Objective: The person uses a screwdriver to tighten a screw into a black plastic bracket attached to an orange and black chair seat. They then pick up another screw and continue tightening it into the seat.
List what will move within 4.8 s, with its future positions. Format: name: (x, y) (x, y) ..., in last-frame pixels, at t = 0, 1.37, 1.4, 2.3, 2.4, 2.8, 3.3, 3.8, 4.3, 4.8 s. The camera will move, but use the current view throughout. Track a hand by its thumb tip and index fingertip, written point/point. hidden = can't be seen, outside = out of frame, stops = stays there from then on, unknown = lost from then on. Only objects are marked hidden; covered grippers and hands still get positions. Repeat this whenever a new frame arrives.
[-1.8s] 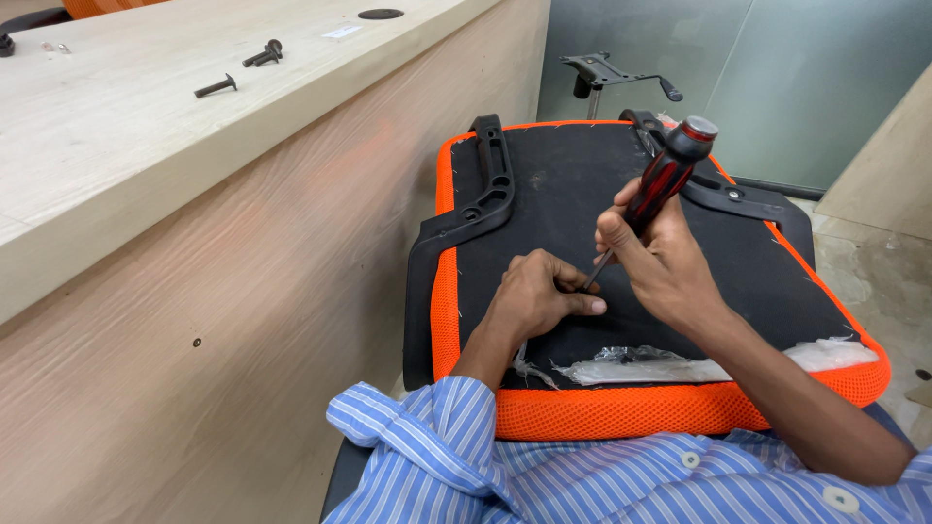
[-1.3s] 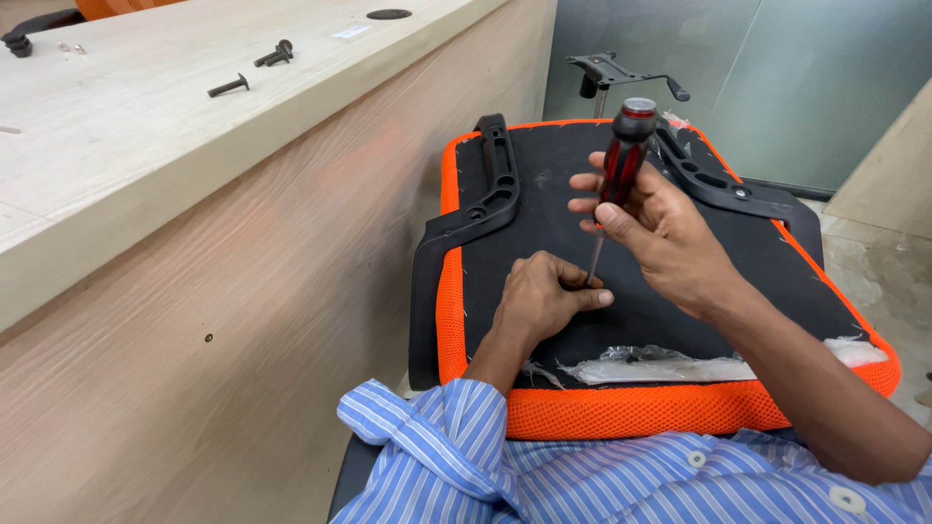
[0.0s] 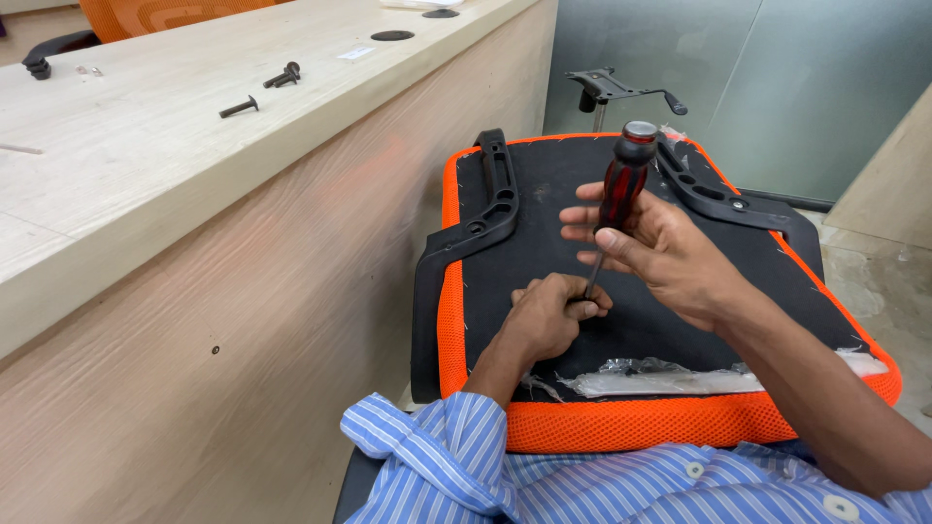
red and black screwdriver: (617, 198) (625, 198) (627, 199) (620, 204) (626, 204) (628, 198) (643, 202) (616, 205) (631, 200) (631, 202)
right hand: (597, 236)/(582, 195) (598, 241)/(614, 198) (596, 244)/(618, 199) (581, 252)/(611, 214) (580, 250)/(613, 212) (617, 227)/(612, 176) (598, 237)/(622, 190) (595, 243)/(599, 204) (612, 226)/(610, 175) (585, 251)/(616, 213)

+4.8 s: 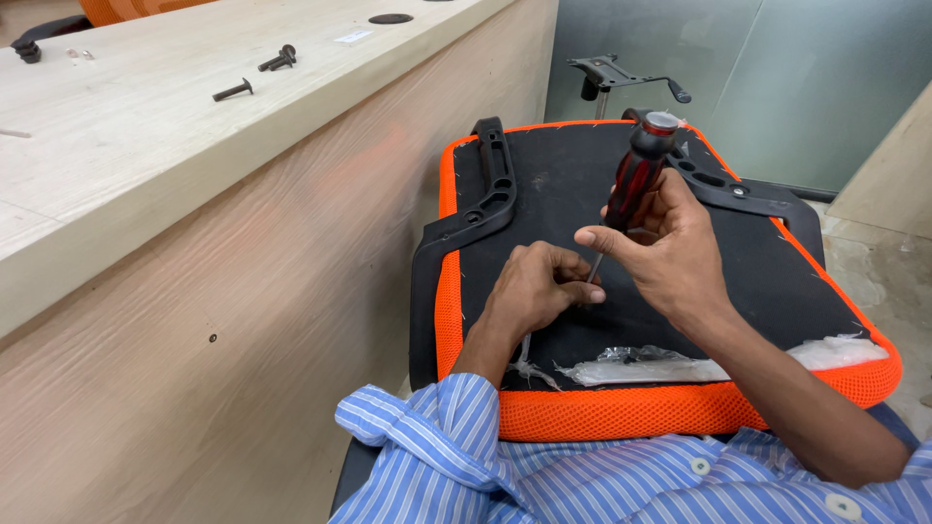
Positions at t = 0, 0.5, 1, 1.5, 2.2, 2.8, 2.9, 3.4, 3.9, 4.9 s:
red and black screwdriver: (631, 188) (611, 187) (631, 183) (626, 187) (619, 182) (607, 185) (624, 191) (628, 189) (639, 197) (633, 191)
right hand: (583, 238)/(615, 199) (593, 225)/(599, 184) (605, 215)/(612, 166) (589, 230)/(612, 193) (589, 229)/(603, 193) (617, 215)/(604, 172) (621, 212)/(609, 175) (595, 236)/(619, 191) (605, 231)/(605, 167) (605, 227)/(605, 175)

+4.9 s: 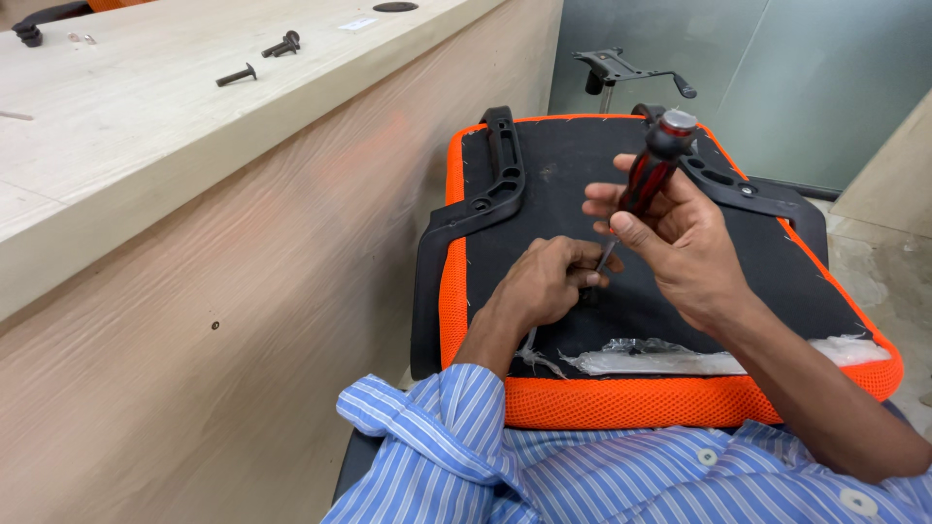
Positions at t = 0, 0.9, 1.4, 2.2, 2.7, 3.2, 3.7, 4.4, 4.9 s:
red and black screwdriver: (645, 185) (629, 179) (651, 185) (645, 181) (636, 187) (635, 183) (630, 200) (652, 215) (645, 189)
right hand: (616, 220)/(617, 167) (624, 218)/(627, 158) (622, 218)/(622, 163) (628, 213)/(629, 159) (610, 227)/(625, 181) (622, 218)/(616, 171) (597, 251)/(617, 213) (625, 236)/(605, 190) (629, 219)/(623, 157)

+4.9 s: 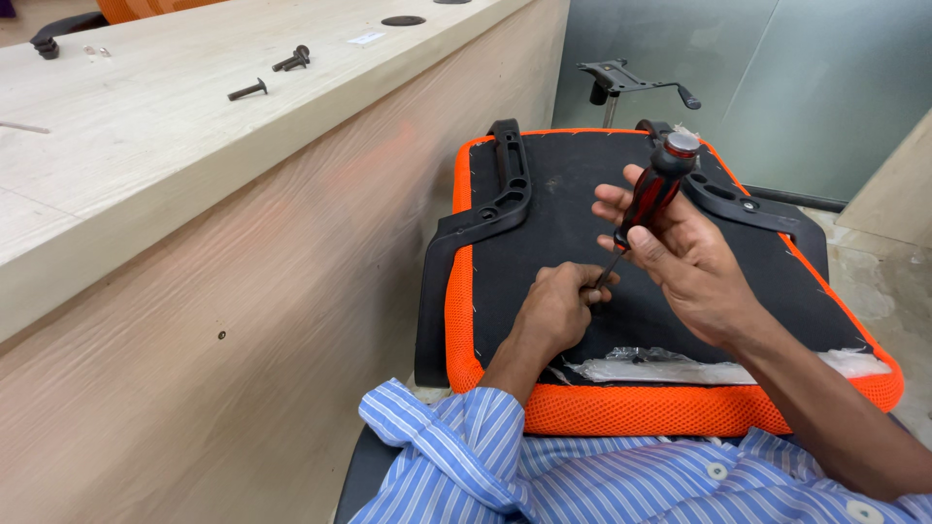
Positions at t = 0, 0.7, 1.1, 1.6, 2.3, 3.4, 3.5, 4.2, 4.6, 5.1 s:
red and black screwdriver: (648, 204) (642, 199) (637, 198) (631, 188) (650, 198) (645, 190) (648, 189) (633, 197) (649, 200) (657, 207)
left hand: (591, 295)/(610, 285) (605, 295)/(610, 281) (605, 294)/(607, 276) (598, 290)/(608, 277) (607, 292)/(612, 279) (603, 289)/(620, 280) (609, 300)/(612, 283) (602, 303)/(605, 297) (600, 308)/(615, 293) (594, 306)/(617, 291)
right hand: (633, 233)/(627, 172) (617, 240)/(624, 162) (613, 236)/(630, 193) (627, 227)/(638, 165) (609, 230)/(621, 183) (619, 226)/(624, 171) (612, 230)/(622, 188) (607, 238)/(604, 190) (611, 236)/(627, 180) (620, 233)/(622, 187)

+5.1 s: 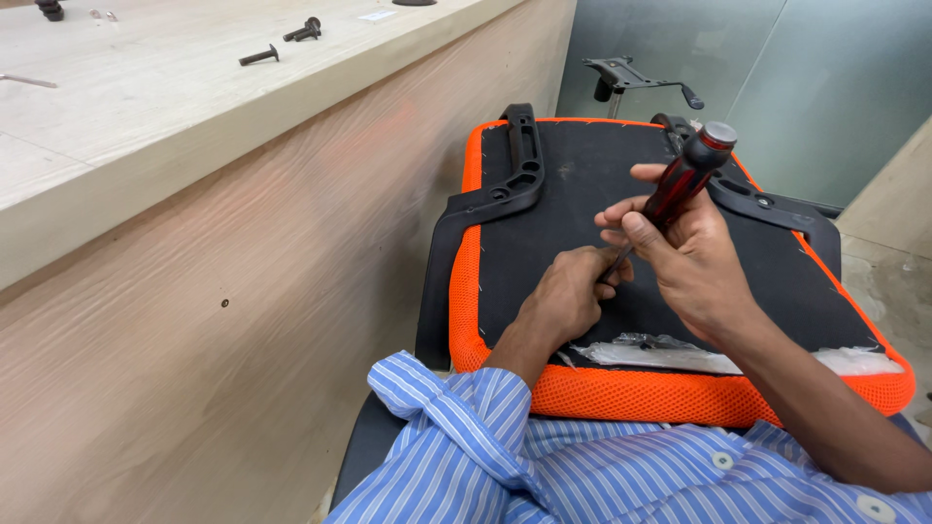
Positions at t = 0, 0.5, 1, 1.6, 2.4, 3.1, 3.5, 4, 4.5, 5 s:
red and black screwdriver: (671, 194) (681, 186) (656, 192) (639, 201) (657, 193) (632, 181) (658, 176) (643, 178) (625, 177) (647, 181)
left hand: (600, 294)/(624, 280) (606, 297)/(602, 289) (615, 305)/(600, 299) (601, 294)/(606, 290) (598, 290)/(606, 293) (607, 290)/(601, 283) (610, 283)/(595, 276) (609, 286)/(602, 279) (608, 284)/(609, 288) (613, 283)/(614, 291)
right hand: (632, 219)/(636, 173) (657, 204)/(646, 178) (611, 233)/(632, 193) (621, 227)/(610, 181) (599, 233)/(636, 152) (595, 232)/(634, 164) (639, 195)/(651, 138) (614, 210)/(646, 147) (622, 211)/(643, 126) (612, 215)/(637, 161)

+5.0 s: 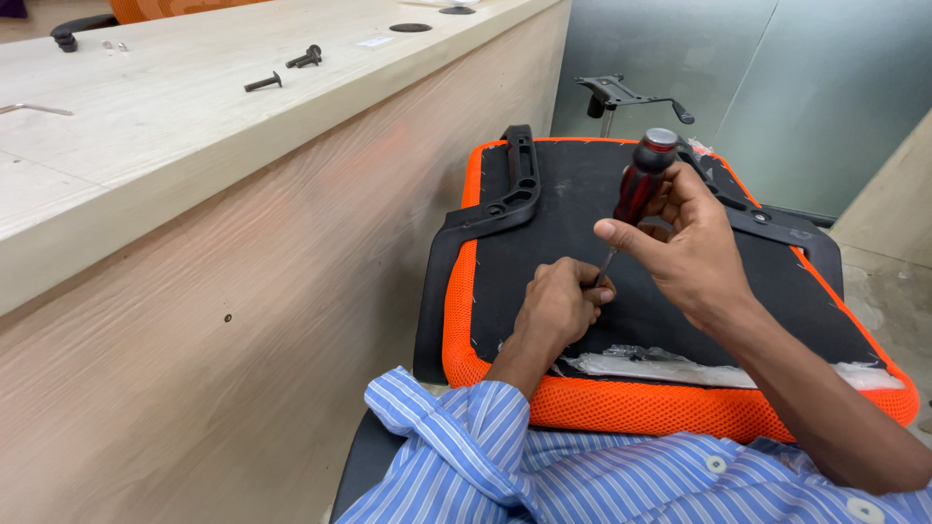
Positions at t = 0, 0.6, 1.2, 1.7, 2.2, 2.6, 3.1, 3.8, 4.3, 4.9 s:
red and black screwdriver: (635, 198) (652, 198) (649, 200) (653, 209) (635, 203) (658, 215) (633, 208) (628, 210) (633, 207) (637, 207)
right hand: (602, 231)/(626, 180) (621, 225)/(635, 174) (625, 235)/(635, 157) (607, 240)/(628, 174) (603, 251)/(616, 196) (617, 235)/(641, 168) (619, 240)/(647, 162) (628, 226)/(663, 149) (633, 223)/(657, 153) (645, 195)/(656, 137)

